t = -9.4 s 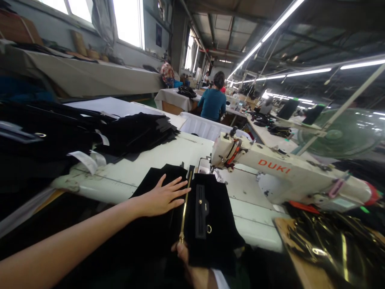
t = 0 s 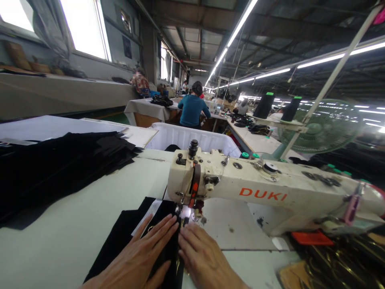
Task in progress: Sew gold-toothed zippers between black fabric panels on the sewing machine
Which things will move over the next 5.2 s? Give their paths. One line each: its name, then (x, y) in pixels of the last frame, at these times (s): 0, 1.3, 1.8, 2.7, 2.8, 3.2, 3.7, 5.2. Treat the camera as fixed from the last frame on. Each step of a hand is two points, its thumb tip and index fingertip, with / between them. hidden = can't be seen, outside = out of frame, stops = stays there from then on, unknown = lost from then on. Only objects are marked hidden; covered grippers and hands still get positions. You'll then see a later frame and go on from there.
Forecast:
black panel with leather trim and white label: (144, 249) (138, 245) (135, 242) (140, 241) (141, 239) (138, 241) (138, 240) (110, 284)
gold-toothed black zipper: (180, 258) (178, 253) (179, 247) (179, 248) (180, 246) (181, 247) (182, 247) (179, 268)
left hand: (167, 257)/(184, 227) (162, 254)/(182, 223) (159, 255)/(183, 225) (161, 255)/(181, 224) (162, 253)/(183, 222) (163, 249)/(184, 217) (163, 251)/(182, 219) outside/(155, 280)
right hand: (179, 251)/(175, 237) (188, 237)/(179, 222) (182, 234)/(178, 221) (180, 234)/(178, 220) (181, 231)/(179, 217) (185, 228)/(180, 214) (189, 231)/(179, 216) outside

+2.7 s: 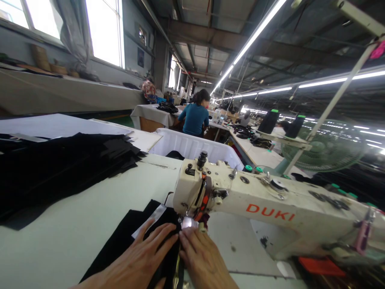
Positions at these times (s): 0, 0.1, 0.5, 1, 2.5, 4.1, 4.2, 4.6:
black panel with leather trim and white label: (141, 253) (143, 250) (141, 252) (140, 252) (118, 281) (131, 263) (132, 260) (139, 247)
gold-toothed black zipper: (178, 265) (179, 262) (180, 263) (180, 264) (179, 288) (180, 263) (180, 258) (179, 266)
left hand: (159, 271)/(183, 237) (160, 268)/(185, 235) (163, 264)/(187, 229) (162, 267)/(184, 232) outside outside unknown
right hand: (180, 248)/(179, 232) (181, 245)/(180, 229) (185, 242)/(181, 226) (189, 246)/(180, 228) outside (178, 272)/(171, 262) (181, 266)/(172, 256) (193, 233)/(189, 226)

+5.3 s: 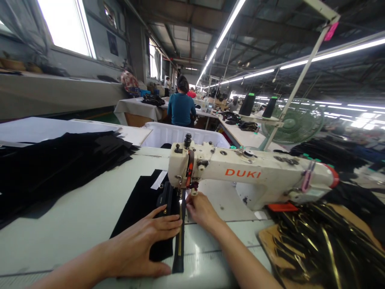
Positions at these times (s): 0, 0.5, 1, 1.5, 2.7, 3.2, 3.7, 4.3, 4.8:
black panel with leather trim and white label: (147, 215) (147, 221) (146, 212) (150, 195) (154, 187) (166, 216) (204, 207) (209, 228) (206, 224)
gold-toothed black zipper: (180, 229) (180, 228) (177, 223) (177, 206) (178, 198) (166, 199) (178, 210) (177, 229) (176, 225)
plain black fabric panel: hidden hidden hidden hidden hidden hidden (35, 166) (144, 233) (140, 230)
left hand: (166, 278)/(186, 230) (170, 278)/(188, 233) (165, 273)/(186, 227) (169, 239)/(184, 209) (169, 219)/(179, 202) (158, 205)/(151, 207) (64, 163)/(58, 162) (167, 233)/(163, 236) (168, 235)/(177, 212)
right hand: (189, 204)/(187, 204) (186, 190)/(187, 190) (190, 217)/(178, 211) (190, 218)/(175, 211) (192, 215)/(178, 205) unknown

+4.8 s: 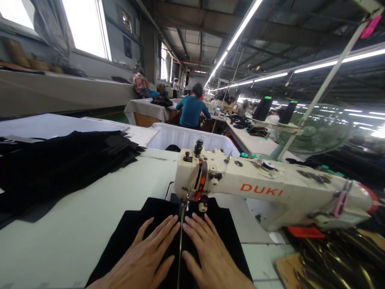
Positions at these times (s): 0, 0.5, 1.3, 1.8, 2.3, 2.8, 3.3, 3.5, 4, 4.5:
black panel with leather trim and white label: (215, 247) (216, 244) (216, 243) (216, 243) (217, 248) (222, 270) (223, 278) (226, 284) stops
gold-toothed black zipper: (180, 247) (183, 242) (184, 238) (185, 237) (183, 243) (179, 263) (180, 271) stops
plain black fabric panel: (140, 247) (144, 242) (144, 241) (147, 238) (145, 243) (121, 262) (118, 266) (118, 268) outside outside
left hand: (170, 255)/(182, 228) (172, 254)/(185, 226) (170, 257)/(176, 235) (170, 248)/(180, 229) (173, 236)/(187, 221) (165, 251)/(171, 234) (160, 255)/(164, 230) (159, 253)/(161, 234) (134, 246)/(129, 255) (86, 287)/outside
right hand: (190, 255)/(181, 227) (194, 260)/(182, 232) (188, 259)/(177, 240) (191, 257)/(180, 238) (184, 259)/(178, 238) (173, 271)/(174, 241) (174, 273)/(170, 247) (170, 272)/(166, 253) (157, 286)/(156, 270) outside

